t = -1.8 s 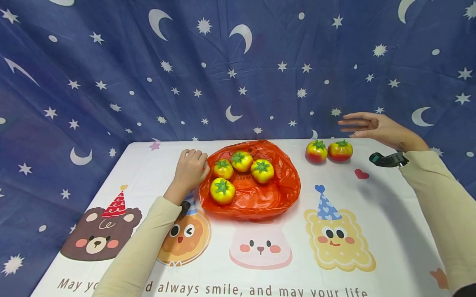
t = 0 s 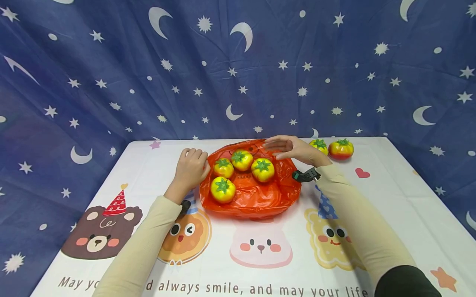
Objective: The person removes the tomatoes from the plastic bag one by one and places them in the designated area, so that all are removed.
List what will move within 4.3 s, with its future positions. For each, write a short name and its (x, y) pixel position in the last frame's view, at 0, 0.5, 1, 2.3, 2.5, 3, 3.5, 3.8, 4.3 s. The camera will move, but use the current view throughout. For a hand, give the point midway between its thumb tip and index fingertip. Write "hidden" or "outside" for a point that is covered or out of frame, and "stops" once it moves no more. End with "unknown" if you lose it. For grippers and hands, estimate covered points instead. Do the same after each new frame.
yellow-red tomato: (263, 170) (263, 170) (263, 170) (264, 171) (263, 171) (264, 171) (265, 168) (265, 166) (269, 156)
right hand: (269, 150) (266, 157) (266, 162) (265, 167) (265, 167) (265, 167) (266, 164) (268, 161) (270, 152)

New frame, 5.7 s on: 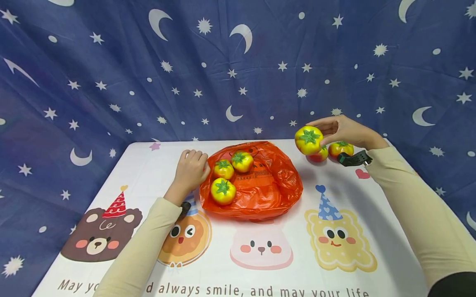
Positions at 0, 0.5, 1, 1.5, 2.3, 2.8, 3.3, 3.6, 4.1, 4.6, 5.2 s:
yellow-red tomato: (309, 140) (330, 138) (349, 140) (362, 144) (365, 155) (365, 160) (364, 163) stops
right hand: (311, 135) (333, 134) (353, 136) (365, 142) (369, 152) (371, 159) (369, 160) (370, 162) (370, 161) (374, 161) (385, 148)

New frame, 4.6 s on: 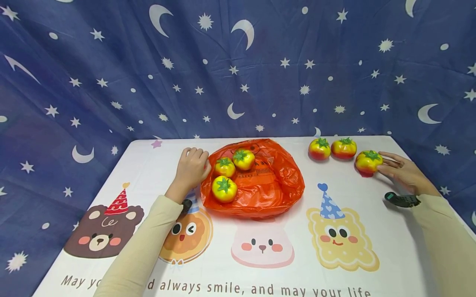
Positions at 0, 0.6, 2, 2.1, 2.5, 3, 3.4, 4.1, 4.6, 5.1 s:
right hand: (377, 159) (389, 146) (302, 122) (293, 125) (264, 138) (241, 159) (232, 168) (227, 177) (227, 182) (231, 183)

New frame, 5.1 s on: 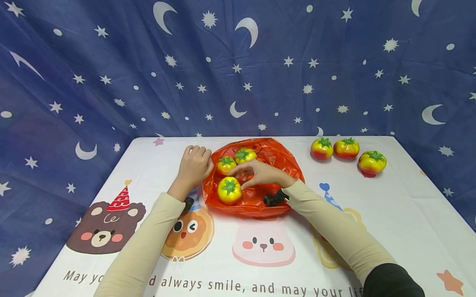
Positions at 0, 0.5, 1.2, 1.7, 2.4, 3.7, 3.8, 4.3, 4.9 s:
yellow-red tomato: (230, 190) (232, 191) (232, 192) (234, 192) (234, 191) (247, 180) (249, 179) (257, 174) (276, 166)
right hand: (233, 182) (234, 183) (235, 185) (236, 185) (237, 185) (248, 173) (249, 172) (258, 167) (277, 159)

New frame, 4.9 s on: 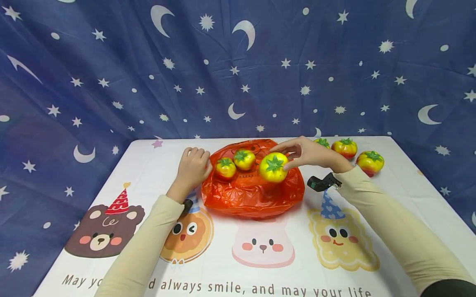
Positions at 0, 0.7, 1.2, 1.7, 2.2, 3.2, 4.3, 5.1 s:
yellow-red tomato: (274, 167) (296, 157) (312, 156) (321, 156) (325, 159) (319, 165) (313, 167) (314, 167)
right hand: (276, 160) (301, 151) (316, 150) (327, 153) (332, 155) (325, 161) (318, 163) (320, 163)

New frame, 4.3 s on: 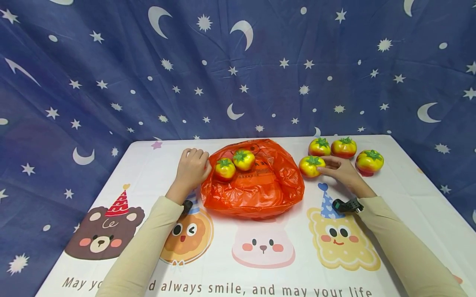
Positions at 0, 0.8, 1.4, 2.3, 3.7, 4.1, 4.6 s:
right hand: (317, 163) (320, 162) (321, 163) (335, 153) (292, 135) (275, 137) (260, 144)

